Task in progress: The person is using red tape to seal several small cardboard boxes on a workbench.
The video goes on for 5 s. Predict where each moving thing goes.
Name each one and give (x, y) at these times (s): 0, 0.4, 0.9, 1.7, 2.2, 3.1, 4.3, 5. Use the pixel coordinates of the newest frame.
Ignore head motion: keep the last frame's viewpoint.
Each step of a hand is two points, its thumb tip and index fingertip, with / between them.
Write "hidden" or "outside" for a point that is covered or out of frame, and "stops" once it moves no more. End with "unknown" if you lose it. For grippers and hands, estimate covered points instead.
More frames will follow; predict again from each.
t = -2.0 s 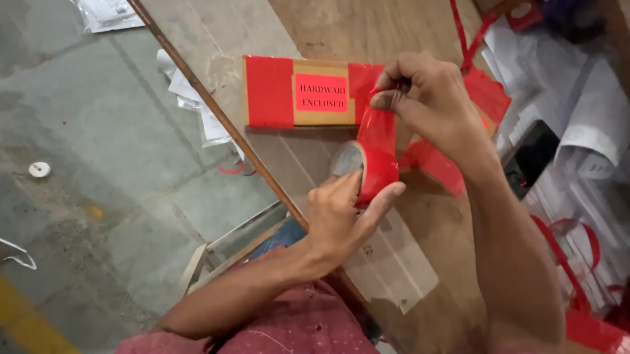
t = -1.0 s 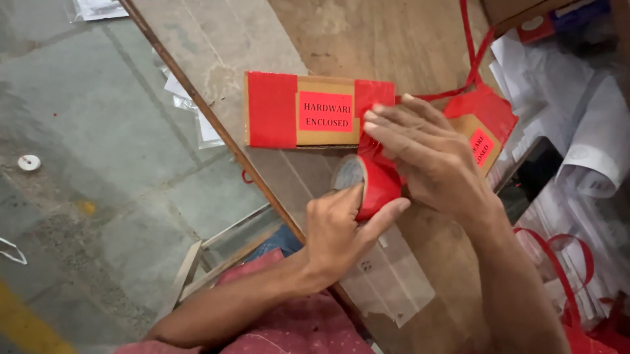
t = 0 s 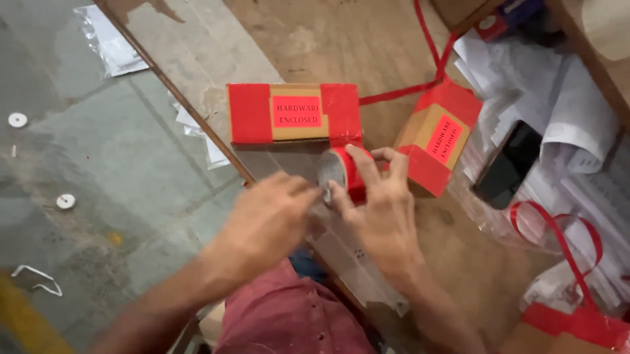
small cardboard box with red tape and label: (294, 113) (300, 123) (275, 108) (289, 103) (289, 97) (252, 103) stops
roll of red tape: (346, 174) (365, 171) (324, 82) (341, 150) (355, 139) (355, 139) (293, 170) (310, 169)
thin metal blade: (336, 214) (336, 214) (336, 214) (355, 208) (362, 205) hidden (301, 113) (261, 156)
left hand: (322, 226)/(321, 192) (327, 147)/(336, 76) (321, 132)/(309, 44) (323, 120)/(355, 70) (313, 114)/(363, 104) (362, 160)/(305, 91) (297, 184)/(248, 136) (332, 178)/(267, 133)
right hand: (333, 185)/(353, 143) (351, 186)/(368, 137) (332, 52)/(335, 30) (336, 135)/(374, 67) (341, 248)/(370, 205) (377, 253)/(377, 240) (351, 115)/(347, 113) (330, 124)/(334, 118)

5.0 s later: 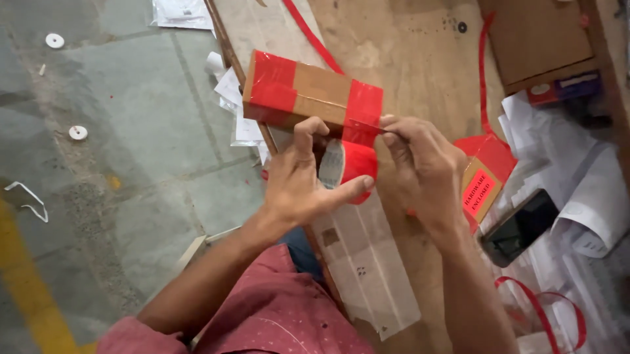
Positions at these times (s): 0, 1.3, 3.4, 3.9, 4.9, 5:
roll of red tape: (348, 170) (345, 159) (345, 159) (335, 159) (342, 167) (342, 170)
thin metal blade: (374, 128) (349, 120) (369, 121) (363, 127) (339, 122) (340, 122)
left hand: (368, 184)/(320, 125) (342, 270)/(311, 186) outside/(458, 319) (328, 164)/(298, 129) (349, 169)/(321, 126) (348, 166)/(324, 128)
right hand: (387, 133)/(392, 128) (365, 125)/(369, 118) (387, 126)/(392, 119) (370, 137)/(373, 116) (361, 133)/(361, 120) (361, 133)/(361, 121)

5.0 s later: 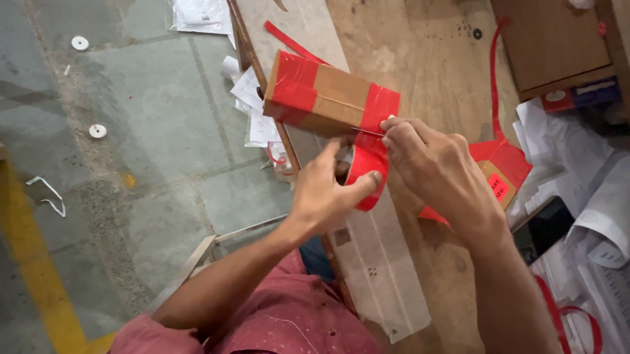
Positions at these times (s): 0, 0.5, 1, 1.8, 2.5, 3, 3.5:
small cardboard box with red tape and label: (332, 98) (332, 98) (332, 98) (332, 98) (340, 94) (442, 14) outside
roll of red tape: (361, 177) (366, 177) (367, 180) (350, 192) (320, 201) (293, 193) (287, 194)
thin metal blade: (372, 132) (367, 135) (364, 136) (398, 164) (422, 149) stops
left hand: (375, 175)/(350, 136) (364, 152)/(368, 148) (361, 146)/(365, 149) (347, 162)/(354, 165) (329, 176)/(337, 179) (302, 164)/(312, 165) (296, 164)/(304, 164)
right hand: (392, 143)/(393, 131) (388, 143)/(390, 131) (386, 144)/(389, 134) (418, 173)/(418, 164) (380, 141)/(401, 79) (472, 59)/(479, 1) (414, 16)/outside

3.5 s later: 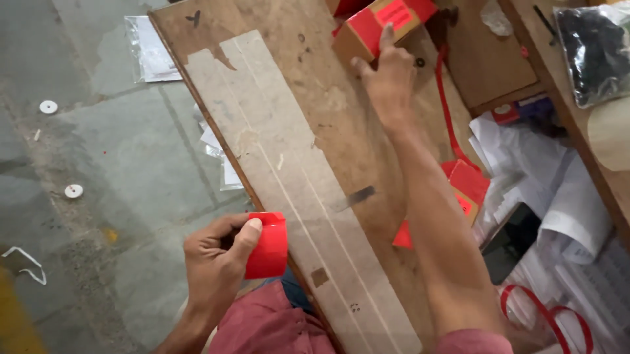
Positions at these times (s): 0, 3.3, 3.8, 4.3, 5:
small cardboard box with red tape and label: (382, 24) (570, 103) stops
roll of red tape: (262, 245) (459, 270) (464, 288) (477, 300) (485, 299)
right hand: (353, 62)/(393, 22) (501, 270)/(512, 269) (501, 285)/(518, 289) (518, 302)/(532, 301) (511, 304)/(526, 295)

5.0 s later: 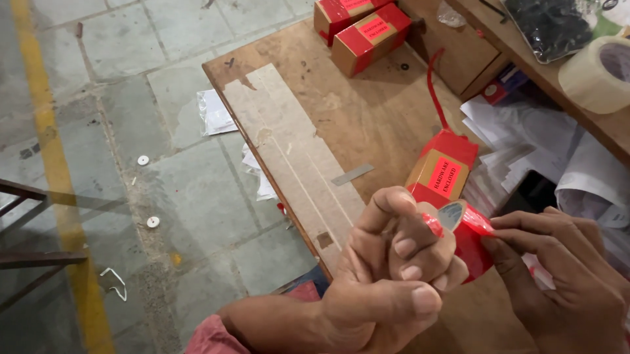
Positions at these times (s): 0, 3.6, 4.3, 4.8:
roll of red tape: (465, 239) (461, 278) outside (362, 353)
left hand: (427, 313)/(400, 225) outside outside/(383, 333) outside/(360, 327)
right hand: (488, 240)/(497, 227) (492, 285)/(502, 280) outside (392, 331)/(399, 330)

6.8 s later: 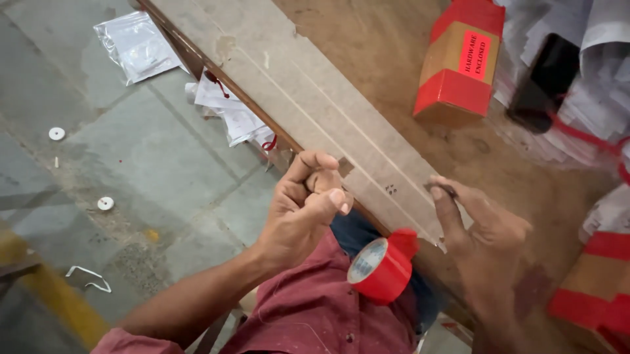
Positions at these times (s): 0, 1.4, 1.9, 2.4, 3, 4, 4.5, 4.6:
thin metal blade: (440, 188) (494, 172) (464, 149) (443, 150) (436, 148) (454, 157) stops
small cardboard box with red tape and label: (461, 61) (422, 114) (420, 111) stops
left hand: (336, 196)/(332, 164) (367, 124)/(414, 84) (370, 141)/(408, 135) (375, 142)/(404, 139) (373, 143)/(402, 137) (375, 141)/(401, 137) stops
right hand: (438, 189)/(441, 175) (518, 177)/(559, 154) (479, 154)/(495, 143) (466, 160)/(467, 144) (475, 177)/(455, 154) (498, 185)/(467, 154) (483, 184)/(466, 159) (482, 183)/(468, 159)

